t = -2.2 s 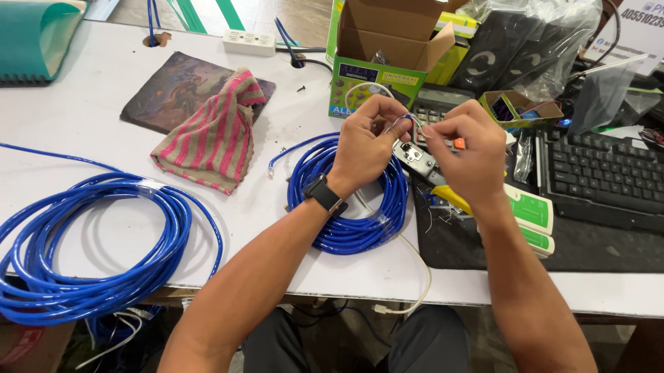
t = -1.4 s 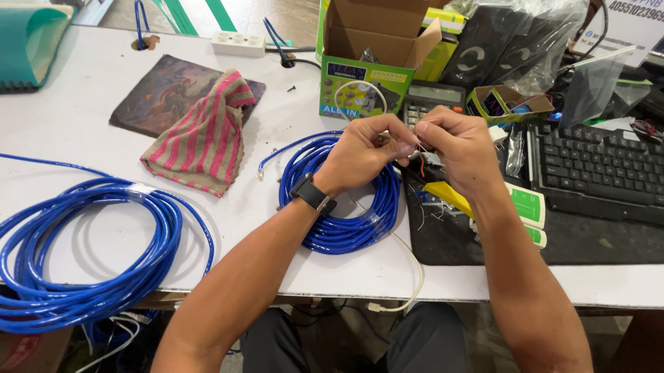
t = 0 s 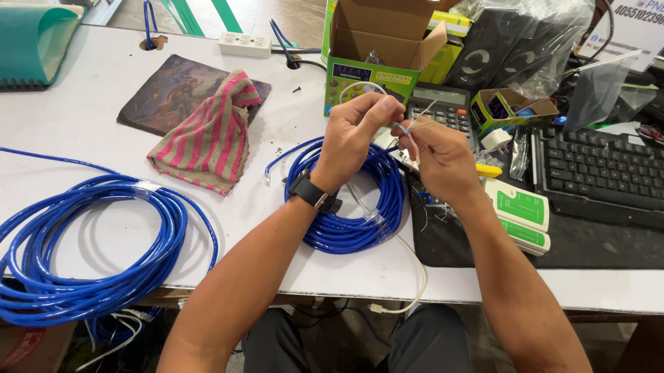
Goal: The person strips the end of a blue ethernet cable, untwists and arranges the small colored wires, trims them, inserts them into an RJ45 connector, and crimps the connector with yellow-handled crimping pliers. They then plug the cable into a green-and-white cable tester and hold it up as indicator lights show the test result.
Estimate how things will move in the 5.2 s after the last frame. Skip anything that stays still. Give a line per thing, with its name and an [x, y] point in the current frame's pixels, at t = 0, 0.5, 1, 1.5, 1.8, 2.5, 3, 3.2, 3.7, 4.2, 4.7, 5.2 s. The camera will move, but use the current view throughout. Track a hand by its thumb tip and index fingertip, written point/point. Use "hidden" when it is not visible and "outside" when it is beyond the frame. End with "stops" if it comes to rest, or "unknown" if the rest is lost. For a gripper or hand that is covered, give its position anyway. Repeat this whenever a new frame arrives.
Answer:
coiled blue ethernet cable: [345, 197] [335, 193] [341, 198] [340, 198] [335, 197] [335, 197] [334, 195] [336, 195] [337, 195] [337, 194] [336, 193] [331, 191]
left hand: [389, 100]/[400, 112] [388, 108]/[385, 119] [410, 142]/[399, 132] [401, 126]/[409, 117] [390, 115]/[395, 114] [384, 105]/[383, 110] [399, 127]/[401, 112] [399, 127]/[401, 126] [393, 123]/[397, 121] [398, 134]/[402, 134] [396, 131]/[399, 127] [394, 129]/[392, 105]
right hand: [411, 133]/[396, 129] [403, 134]/[390, 132] [403, 154]/[390, 146] [391, 160]/[384, 158] [407, 140]/[386, 120] [430, 130]/[422, 141] [421, 137]/[428, 135] [422, 130]/[429, 134] [436, 118]/[427, 113] [436, 125]/[428, 125] [430, 127]/[432, 120] [423, 119]/[420, 117]

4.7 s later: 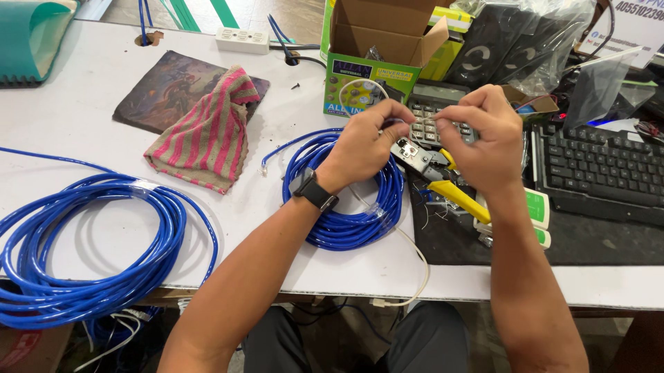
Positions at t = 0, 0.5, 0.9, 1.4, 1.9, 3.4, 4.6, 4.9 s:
coiled blue ethernet cable: [344, 193] [339, 191] [341, 193] [345, 194] [318, 188] [272, 165] [274, 170] [268, 167]
left hand: [405, 127]/[407, 122] [403, 125]/[401, 100] [413, 164]/[417, 135] [412, 135]/[404, 109] [399, 119]/[386, 83] [380, 37]/outside [340, 6]/[350, 31] [382, 55]/[393, 72]
right hand: [441, 121]/[442, 115] [433, 114]/[430, 112] [447, 142]/[440, 141] [446, 128]/[445, 122] [415, 118]/[414, 122] [406, 43]/[397, 53] [380, 65]/[370, 63] [394, 49]/[374, 49]

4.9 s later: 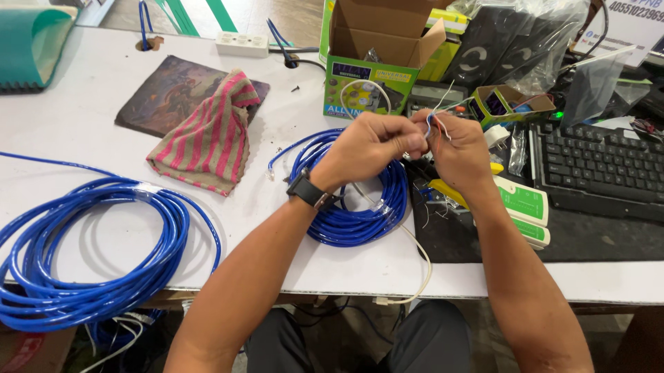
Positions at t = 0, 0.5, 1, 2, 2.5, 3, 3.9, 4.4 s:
coiled blue ethernet cable: [349, 191] [351, 190] [348, 190] [352, 189] [353, 189] [350, 188] [355, 208] [373, 203]
thin white USB cable: [405, 228] [405, 228] [405, 228] [405, 228] [405, 228] [405, 228] [349, 140] [383, 154]
left hand: [421, 138]/[426, 144] [409, 123]/[411, 115] [404, 122]/[402, 125] [402, 135]/[404, 134] [397, 129]/[409, 126] [384, 128]/[387, 124] [327, 174]/[313, 167] [359, 101]/[346, 102]
right hand: [423, 124]/[411, 122] [419, 124]/[413, 125] [419, 132]/[408, 127] [418, 142]/[402, 137] [411, 140]/[397, 133] [439, 119]/[426, 116] [377, 121]/[366, 121] [381, 137]/[370, 130]

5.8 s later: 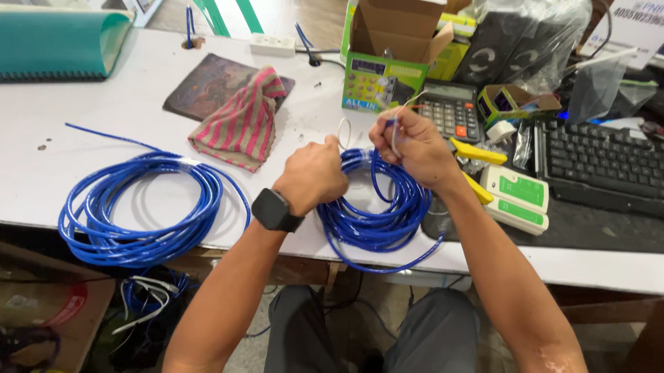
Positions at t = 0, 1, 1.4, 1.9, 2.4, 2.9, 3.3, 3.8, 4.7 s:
coiled blue ethernet cable: [375, 203] [387, 212] [387, 214] [384, 209] [383, 185] stops
left hand: [341, 174]/[328, 157] [383, 127]/[400, 132] [374, 133]/[388, 132] [359, 143]/[387, 144] [392, 143]/[410, 134] [399, 116]/[401, 107] [400, 108]/[396, 103] [400, 121]/[414, 123] [390, 107]/[397, 119]
right hand: [387, 129]/[380, 129] [394, 147]/[383, 151] [397, 188]/[415, 158] [398, 188]/[397, 163] [426, 99]/[417, 102] [432, 114]/[428, 105] [393, 143]/[389, 134] [385, 151]/[385, 141] [401, 115]/[402, 111]

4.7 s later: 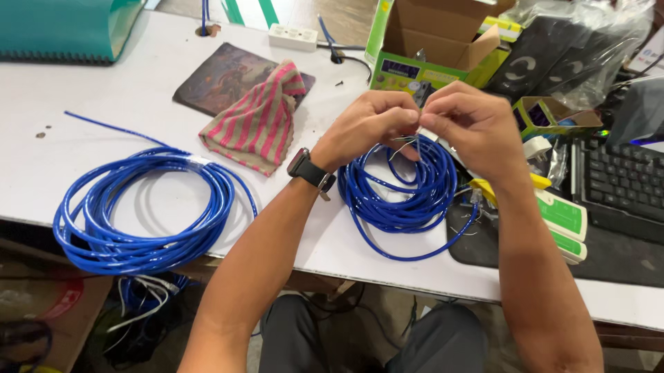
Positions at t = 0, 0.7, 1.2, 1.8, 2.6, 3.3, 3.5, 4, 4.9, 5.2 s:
left hand: [416, 111]/[421, 125] [422, 151]/[423, 148] [425, 137]/[422, 143] [413, 116]/[416, 125] [434, 136]/[432, 137] [413, 113]/[418, 117] [410, 113]/[416, 118] [424, 125]/[425, 134] [414, 119]/[417, 126] [411, 112]/[412, 119]
right hand: [425, 120]/[426, 116] [433, 118]/[443, 133] [443, 110]/[434, 131] [426, 145]/[436, 135] [451, 116]/[452, 117] [419, 142]/[426, 127] [433, 125]/[438, 122] [445, 112]/[447, 117] [437, 120]/[451, 118] [402, 142]/[408, 136]

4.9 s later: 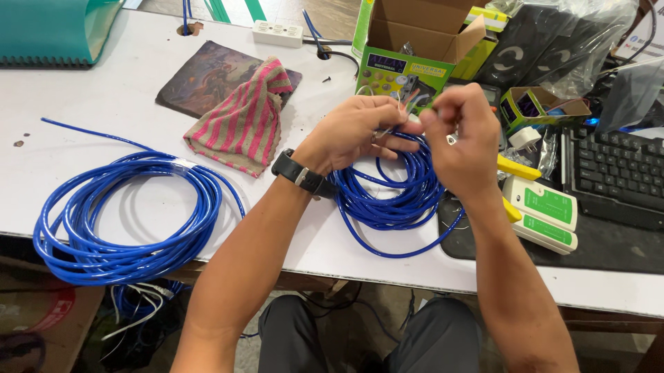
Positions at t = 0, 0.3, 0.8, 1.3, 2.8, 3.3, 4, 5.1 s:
left hand: [401, 111]/[405, 118] [398, 103]/[399, 110] [405, 105]/[408, 110] [404, 102]/[407, 111] [398, 92]/[406, 99] [419, 123]/[418, 126] [397, 99]/[399, 106] [401, 109]/[398, 118]
right hand: [425, 111]/[439, 109] [389, 135]/[395, 128] [401, 123]/[402, 118] [408, 127]/[414, 124] [415, 111]/[418, 109] [439, 105]/[441, 109] [392, 142]/[386, 132] [405, 141]/[385, 135]

